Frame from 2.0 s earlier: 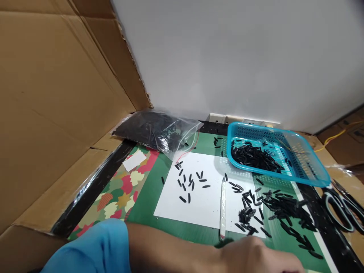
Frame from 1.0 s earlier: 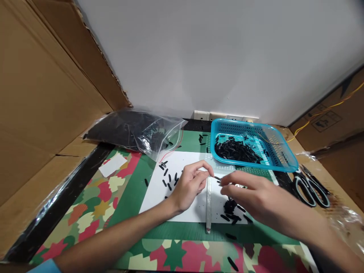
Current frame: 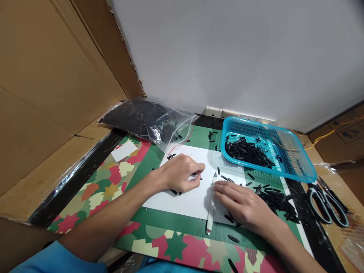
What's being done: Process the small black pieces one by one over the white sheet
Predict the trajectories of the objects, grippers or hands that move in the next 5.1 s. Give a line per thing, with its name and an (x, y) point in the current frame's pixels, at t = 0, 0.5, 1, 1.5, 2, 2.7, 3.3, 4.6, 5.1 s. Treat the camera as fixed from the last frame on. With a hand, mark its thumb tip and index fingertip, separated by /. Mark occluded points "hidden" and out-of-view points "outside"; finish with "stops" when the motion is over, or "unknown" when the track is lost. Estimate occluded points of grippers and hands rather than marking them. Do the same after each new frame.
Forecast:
bunch of small black pieces: hidden hidden hidden (199, 187) (201, 194) (199, 187) (201, 194) (200, 196) hidden
left hand: (196, 176)/(195, 179) (196, 180)/(198, 178) (199, 166)/(198, 169) (209, 167)/(214, 169) (210, 169)/(226, 170) (212, 167)/(215, 178) (218, 175)/(214, 188) (222, 179)/(218, 190) (221, 177)/(217, 187)
right hand: (223, 200)/(214, 197) (232, 186)/(224, 187) (240, 177)/(234, 179) (208, 221)/(197, 211) (214, 198)/(209, 193) (228, 184)/(226, 185) stops

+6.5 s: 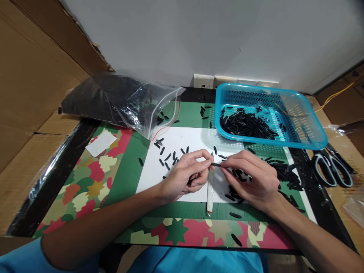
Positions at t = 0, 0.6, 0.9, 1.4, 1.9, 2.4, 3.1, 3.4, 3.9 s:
small black oblong piece: hidden hidden hidden hidden hidden hidden (235, 161) (219, 169) (217, 168)
left hand: (213, 161)/(210, 167) (214, 165)/(213, 169) (215, 162)/(211, 167) (216, 163)/(212, 171) (207, 154)/(213, 166) (195, 147)/(217, 142) (207, 151)/(208, 164) (219, 166)/(213, 179) (216, 164)/(211, 177)
right hand: (224, 167)/(221, 169) (225, 171)/(223, 171) (226, 170)/(224, 170) (227, 170)/(223, 173) (243, 168)/(244, 180) (208, 192)/(200, 190) (238, 164)/(238, 161) (223, 173)/(221, 170) (222, 171)/(220, 171)

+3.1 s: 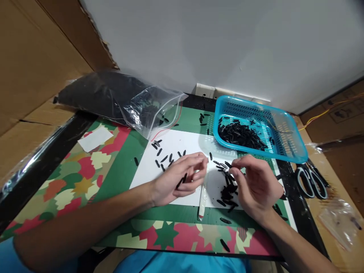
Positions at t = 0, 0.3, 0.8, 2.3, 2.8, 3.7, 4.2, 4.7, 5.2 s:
small black oblong piece: (229, 168) (214, 174) (213, 173) (213, 173) (214, 175) (217, 174) (216, 173) stops
left hand: (204, 156)/(205, 168) (215, 171)/(208, 183) (212, 168)/(206, 181) (210, 167)/(206, 181) (213, 171)/(207, 182) (217, 177)/(207, 177) (215, 173)/(209, 176) stops
right hand: (232, 170)/(233, 167) (218, 178)/(216, 175) (217, 176)/(215, 176) (220, 176)/(218, 179) (221, 178)/(218, 180) (221, 175)/(222, 177) (219, 177)/(221, 178) (218, 179)/(220, 178) (216, 178)/(215, 176)

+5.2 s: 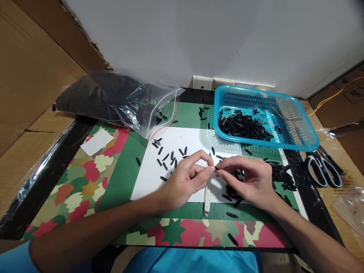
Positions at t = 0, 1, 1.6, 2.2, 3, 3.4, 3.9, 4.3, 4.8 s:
small black oblong piece: hidden hidden hidden (194, 188) (228, 151) (226, 153) (217, 160) (217, 165) (216, 164)
small black oblong piece: hidden hidden hidden hidden (192, 208) (205, 197) (212, 163) stops
left hand: (216, 168)/(211, 172) (209, 162)/(206, 168) (198, 149)/(207, 153) (206, 159)/(218, 167) (199, 226)/(199, 206) (207, 204)/(201, 197) (214, 166)/(213, 167) (214, 164)/(211, 167) (214, 163)/(210, 165)
right hand: (219, 173)/(218, 171) (215, 169)/(214, 168) (228, 164)/(220, 161) (201, 210)/(189, 201) (233, 151)/(233, 151) (229, 153)/(230, 152) (222, 161)/(222, 160) (220, 168)/(220, 166) (217, 168)/(217, 165)

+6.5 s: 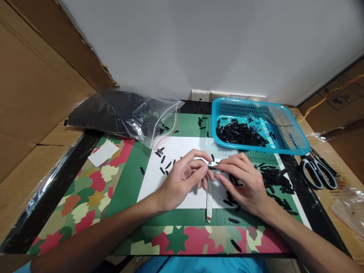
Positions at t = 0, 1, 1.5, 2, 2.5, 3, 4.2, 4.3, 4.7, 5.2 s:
small black oblong piece: (213, 168) (220, 168) (217, 172) (217, 173) (217, 174) (217, 174) hidden hidden hidden hidden
left hand: (210, 167)/(211, 163) (211, 170)/(214, 173) (213, 174)/(214, 180) (214, 174)/(216, 175) (214, 174)/(216, 177) (212, 177)/(216, 178) (217, 200)/(240, 186) (218, 200)/(235, 179) (220, 202)/(230, 174) (220, 200)/(224, 179)
right hand: (219, 175)/(213, 171) (227, 170)/(224, 171) (223, 174)/(221, 174) (222, 176)/(220, 176) (223, 176)/(220, 176) (223, 176)/(220, 176) (258, 142)/(257, 134) (252, 146)/(253, 132) (213, 195)/(206, 158) (213, 180)/(211, 149)

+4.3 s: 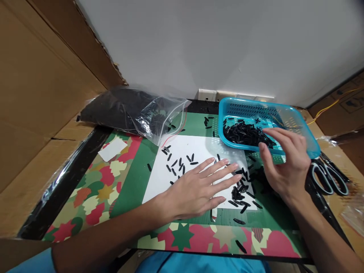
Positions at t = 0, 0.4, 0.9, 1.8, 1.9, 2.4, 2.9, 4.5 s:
left hand: (224, 198)/(241, 179) (225, 201)/(235, 174) (225, 199)/(229, 178) (223, 198)/(227, 177) (223, 198)/(226, 177) (220, 190)/(224, 175) (193, 142)/(193, 132) unknown
right hand: (260, 146)/(261, 132) (219, 194)/(213, 156) (219, 179)/(218, 148) (220, 169)/(222, 141) (220, 169)/(222, 141) (223, 165)/(220, 142) (224, 163)/(222, 140) (230, 166)/(226, 156)

